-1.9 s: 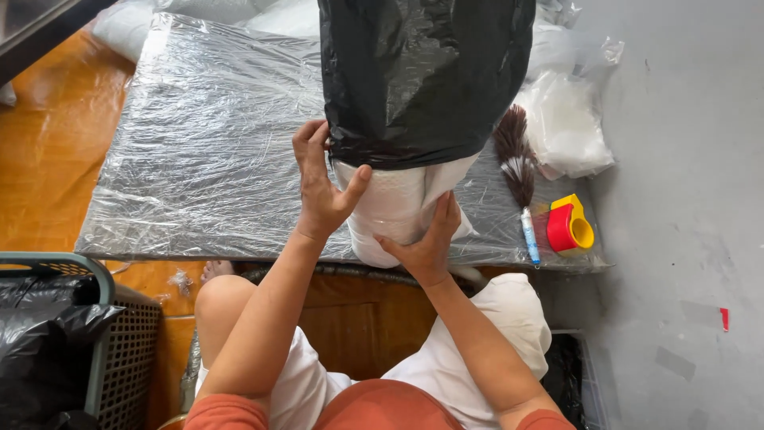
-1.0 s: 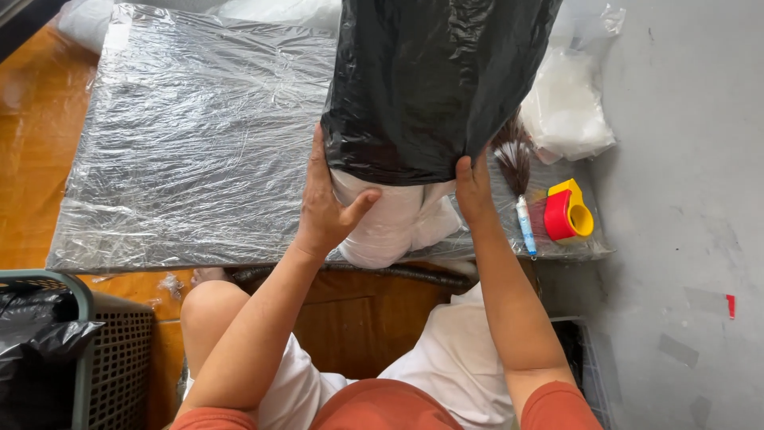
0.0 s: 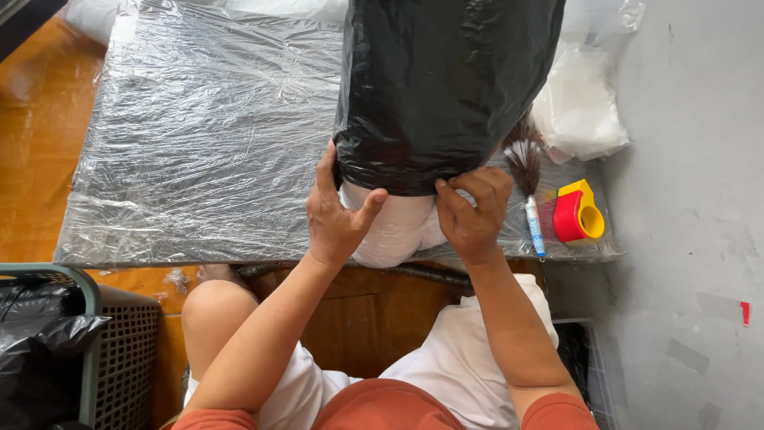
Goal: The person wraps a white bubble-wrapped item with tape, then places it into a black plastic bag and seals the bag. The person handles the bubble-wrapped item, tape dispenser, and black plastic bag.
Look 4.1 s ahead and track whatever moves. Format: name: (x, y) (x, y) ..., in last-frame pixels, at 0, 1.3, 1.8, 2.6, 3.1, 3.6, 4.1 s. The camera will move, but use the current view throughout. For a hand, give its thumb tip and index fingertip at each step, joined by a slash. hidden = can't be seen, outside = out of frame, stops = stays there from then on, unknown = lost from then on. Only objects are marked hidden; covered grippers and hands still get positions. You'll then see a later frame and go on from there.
white bubble-wrapped bundle: (398, 225) (407, 253) (406, 243) (412, 247) (405, 244) (402, 242) (390, 202)
black plastic bag: (442, 93) (481, 115) (447, 103) (443, 117) (421, 125) (407, 130) (368, 94)
left hand: (388, 195)/(331, 141) (416, 239)/(341, 135) (403, 222)/(334, 135) (408, 238)/(336, 136) (400, 222)/(335, 145) (391, 222)/(337, 154) (341, 155)/(332, 160)
right hand: (441, 180)/(436, 187) (550, 164)/(521, 124) (466, 192)/(447, 151) (435, 209)/(437, 169) (426, 196)/(426, 159) (420, 194)/(426, 172) (438, 164)/(424, 165)

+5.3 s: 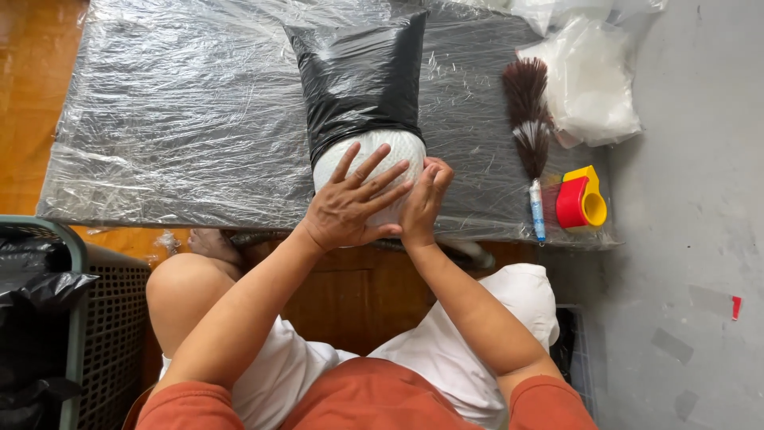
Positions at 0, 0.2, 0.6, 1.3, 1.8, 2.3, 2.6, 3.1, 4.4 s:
white bubble-wrapped bundle: (370, 167) (367, 168) (356, 162) (357, 160) (353, 160) (348, 163) (346, 165) (338, 174) (352, 184)
black plastic bag: (361, 78) (361, 78) (361, 78) (341, 77) (336, 77) (330, 81) (325, 81) (323, 73) (322, 91)
left hand: (408, 232)/(417, 182) (409, 229)/(417, 176) (397, 224)/(388, 188) (388, 211)/(380, 189) (388, 213)/(380, 190) (389, 212)/(380, 191) (392, 211)/(387, 188) (400, 212)/(406, 193) (380, 207)/(376, 186)
right hand: (436, 169)/(424, 165) (442, 170)/(419, 165) (412, 170)/(395, 165) (405, 144)/(408, 137) (396, 136)/(394, 121) (398, 143)/(398, 146) (382, 148)/(387, 143) (331, 148)/(328, 143) (401, 173)/(410, 144)

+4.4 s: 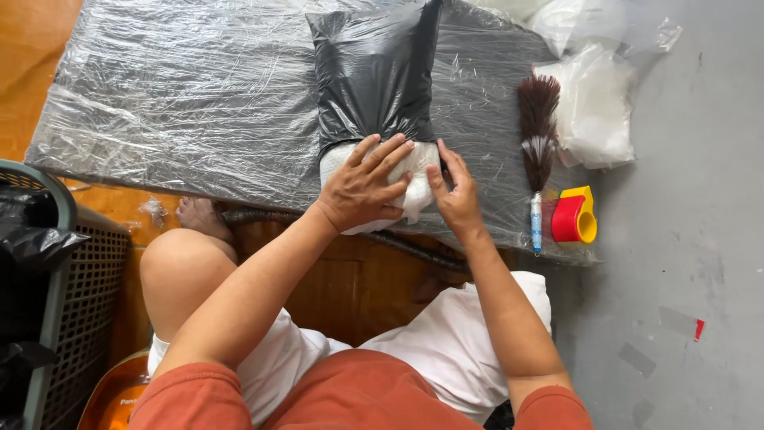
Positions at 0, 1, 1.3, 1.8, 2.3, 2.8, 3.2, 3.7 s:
white bubble-wrapped bundle: (384, 173) (379, 182) (380, 188) (393, 183) (355, 185) (342, 193) (353, 203) (330, 193)
black plastic bag: (376, 74) (378, 86) (378, 89) (386, 85) (398, 92) (346, 95) (371, 97) (348, 88)
left hand: (408, 200)/(409, 178) (409, 216)/(406, 178) (402, 213)/(404, 180) (396, 193)/(389, 158) (351, 153)/(324, 120) (317, 140)/(286, 136) (335, 139)/(296, 122) (319, 136)/(275, 132)
right hand: (431, 168)/(440, 141) (426, 172)/(437, 153) (424, 175)/(428, 171) (402, 159)/(435, 131) (367, 177)/(403, 141) (363, 193)/(410, 155) (373, 200)/(407, 180) (391, 157)/(395, 147)

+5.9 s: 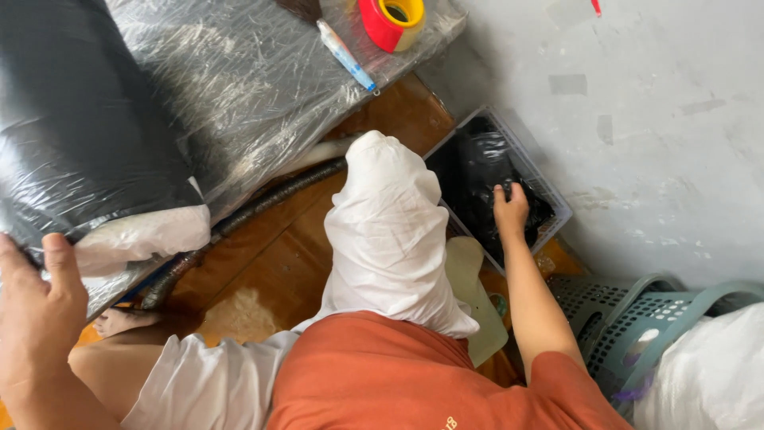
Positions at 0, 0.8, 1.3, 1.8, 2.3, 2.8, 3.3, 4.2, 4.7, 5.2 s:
white bubble-wrapped bundle: (143, 236) (98, 259) (98, 259) (98, 259) (98, 259) (98, 259) (98, 259) hidden hidden hidden
black plastic bag: (78, 119) outside outside outside outside outside outside outside outside outside
black plastic bag: (489, 161) (104, 80) (150, 256) (87, 300) (118, 294) (122, 343) (125, 402) (153, 257) (163, 248) (158, 209)
left hand: (51, 238)/(2, 234) (118, 230)/(27, 172) (26, 250)/(82, 254) outside (20, 316)/(35, 319) (38, 312)/(50, 298) (22, 350)/(54, 350) (29, 223)/(39, 227) (39, 231)/(90, 245) (15, 232)/(35, 222)
right hand: (499, 186)/(501, 188) (121, 259)/(126, 237) (35, 167)/outside (99, 215)/(82, 214) (147, 175)/(187, 180) (172, 279)/(183, 257) (187, 367)/(183, 370) (148, 161)/(170, 170) (197, 164)/(199, 169) (169, 114)/(151, 119)

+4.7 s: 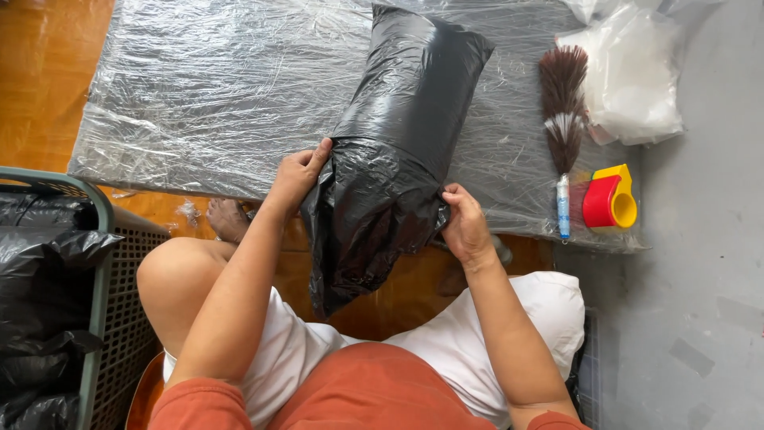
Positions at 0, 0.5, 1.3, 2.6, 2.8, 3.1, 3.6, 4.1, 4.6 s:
white bubble-wrapped bundle: hidden hidden hidden hidden (402, 51) (414, 40) hidden hidden hidden
black plastic bag: (418, 84) (424, 62) (438, 52) (424, 22) (394, 13) (393, 10) (433, 37) (452, 64) (434, 57)
black plastic bag: (370, 215) (412, 198) (447, 196) (449, 161) (485, 120) (485, 123) (437, 164) (390, 184) (383, 179)
left hand: (330, 144)/(329, 172) (342, 141)/(352, 145) (383, 125)/(385, 134) (376, 95)/(380, 108) (389, 75)/(392, 81) (385, 71)/(384, 78) (378, 95)/(382, 106) (359, 118)/(356, 117) (367, 110)/(369, 110)
right hand: (447, 193)/(443, 196) (481, 163)/(463, 155) (509, 198)/(499, 189) (519, 222)/(517, 212) (518, 223)/(517, 215) (488, 185)/(488, 176) (480, 171)/(481, 161) (480, 159)/(482, 158) (429, 162)/(433, 159)

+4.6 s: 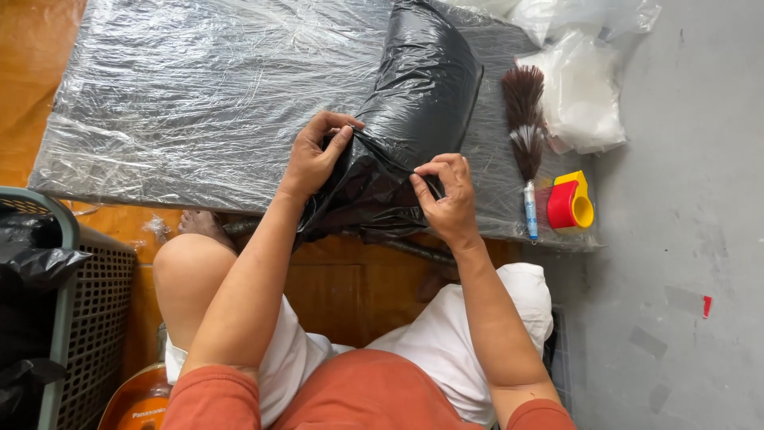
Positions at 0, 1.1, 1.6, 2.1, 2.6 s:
black plastic bag: (427, 78) (427, 78) (408, 78) stops
left hand: (353, 125)/(356, 125) (344, 122)/(342, 125) (351, 130)/(347, 135) (351, 133)/(346, 145) (352, 136)/(344, 152)
right hand: (414, 175)/(418, 171) (451, 171)/(444, 179) (457, 165)/(447, 186) (462, 153)/(440, 163) (454, 182)/(442, 187)

